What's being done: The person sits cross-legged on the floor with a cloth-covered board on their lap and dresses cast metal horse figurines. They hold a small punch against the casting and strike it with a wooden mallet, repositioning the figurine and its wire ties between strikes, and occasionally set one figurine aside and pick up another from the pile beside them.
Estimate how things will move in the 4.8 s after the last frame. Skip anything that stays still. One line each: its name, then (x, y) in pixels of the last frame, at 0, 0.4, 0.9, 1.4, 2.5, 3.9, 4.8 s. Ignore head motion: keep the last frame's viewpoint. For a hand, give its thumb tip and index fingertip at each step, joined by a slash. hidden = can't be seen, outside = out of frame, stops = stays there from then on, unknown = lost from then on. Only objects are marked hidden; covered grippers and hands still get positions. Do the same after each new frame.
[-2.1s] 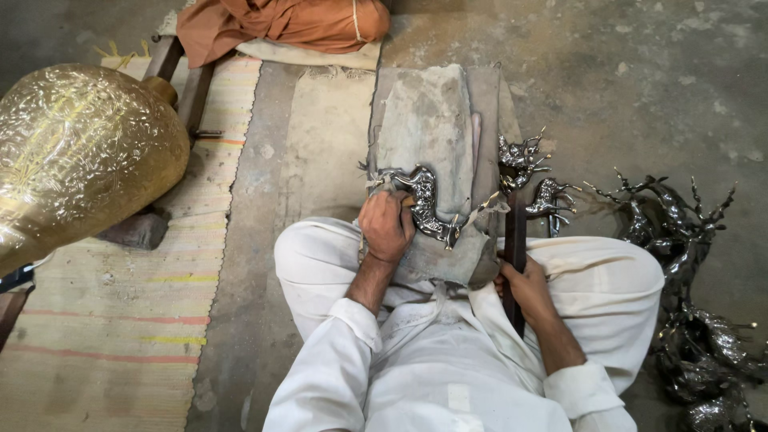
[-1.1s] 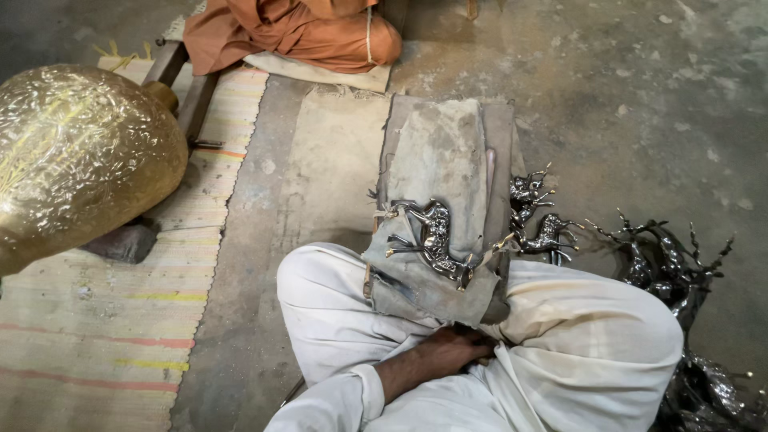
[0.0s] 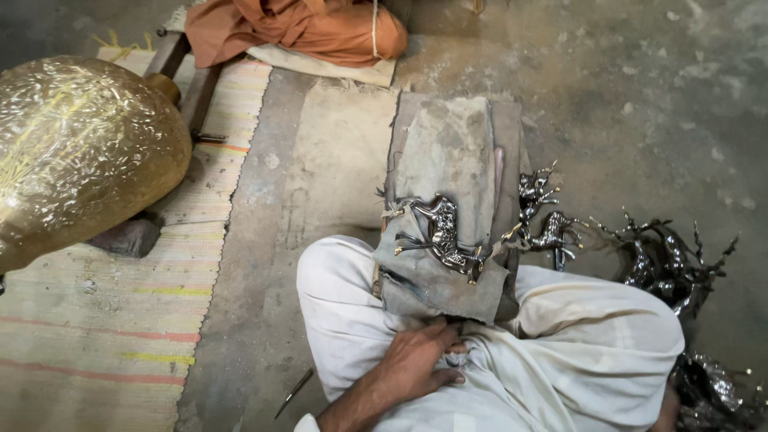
dark wooden mallet stick: hidden (683, 362) (530, 335) (546, 308) (554, 291) (533, 309) (531, 313)
small punch with brown handle: (456, 348) (421, 330) (377, 248) (433, 236) (473, 257) (470, 264) (471, 269)
left hand: (454, 376)/(455, 339) (413, 326)/(419, 318) (387, 266)/(383, 242) (440, 255)/(437, 230) (460, 272)/(478, 250) (456, 278)/(476, 259) (454, 280)/(482, 263)
right hand: (623, 354)/(628, 357) (664, 335)/(648, 340) (510, 311)/(509, 315) (525, 296)/(513, 288) (537, 306)/(554, 286) (526, 330)/(543, 316) (525, 335)/(541, 317)

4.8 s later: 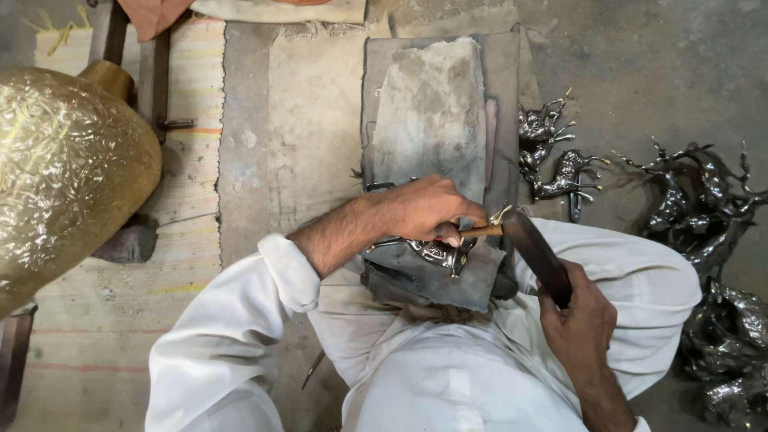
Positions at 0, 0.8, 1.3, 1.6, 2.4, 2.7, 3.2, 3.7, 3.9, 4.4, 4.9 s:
dark wooden mallet stick: (544, 264) (556, 276) (539, 270) (545, 241) (572, 186) (573, 188) (576, 167) (569, 190) (574, 177) (568, 194) (566, 188)
small punch with brown handle: (474, 233) (476, 238) (447, 186) (443, 205) (445, 203) (445, 203) (448, 202) (450, 205) stops
left hand: (457, 246)/(485, 225) (457, 249)/(487, 233) (444, 204)/(456, 173) (446, 223)/(446, 188) (445, 219)/(443, 189) (443, 220)/(444, 190) (446, 219)/(448, 189) (447, 222)/(451, 190) stops
right hand: (538, 288)/(555, 267) (541, 290)/(559, 272) (525, 299)/(537, 282) (525, 271)/(532, 252) (568, 197)/(556, 167) (562, 198)/(560, 171) (557, 181)/(574, 159) (566, 202)/(564, 176) (557, 189)/(577, 167) (565, 207)/(560, 178) (550, 200)/(566, 184)

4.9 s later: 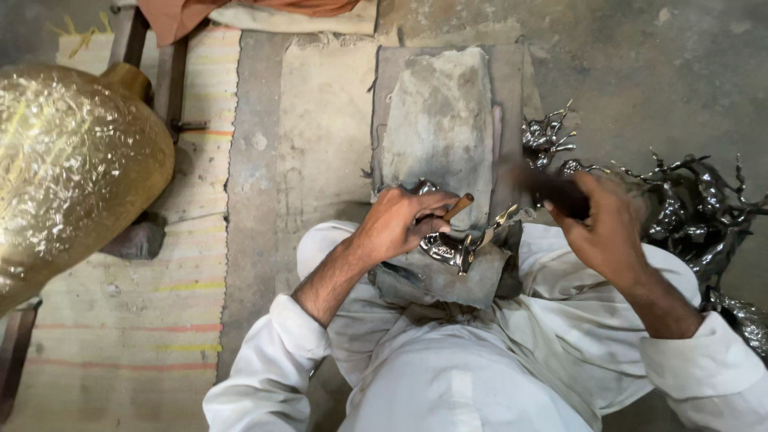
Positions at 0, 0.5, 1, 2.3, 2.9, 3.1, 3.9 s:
dark wooden mallet stick: (566, 194) (597, 180) (585, 200) (541, 225) (531, 153) (550, 140) (542, 136)
small punch with brown handle: (454, 211) (456, 212) (457, 214) (410, 228) (410, 235) (412, 228) (421, 227)
left hand: (447, 226)/(456, 197) (448, 228)/(458, 199) (446, 231)/(459, 201) (432, 230)/(416, 204) (430, 233)/(408, 222) (433, 233)/(411, 224) (442, 231)/(421, 215)
right hand: (551, 206)/(567, 190) (558, 199)/(573, 190) (560, 203)/(576, 187) (531, 250)/(539, 227) (503, 165)/(489, 159) (513, 161)/(498, 146) (535, 162)/(510, 124)

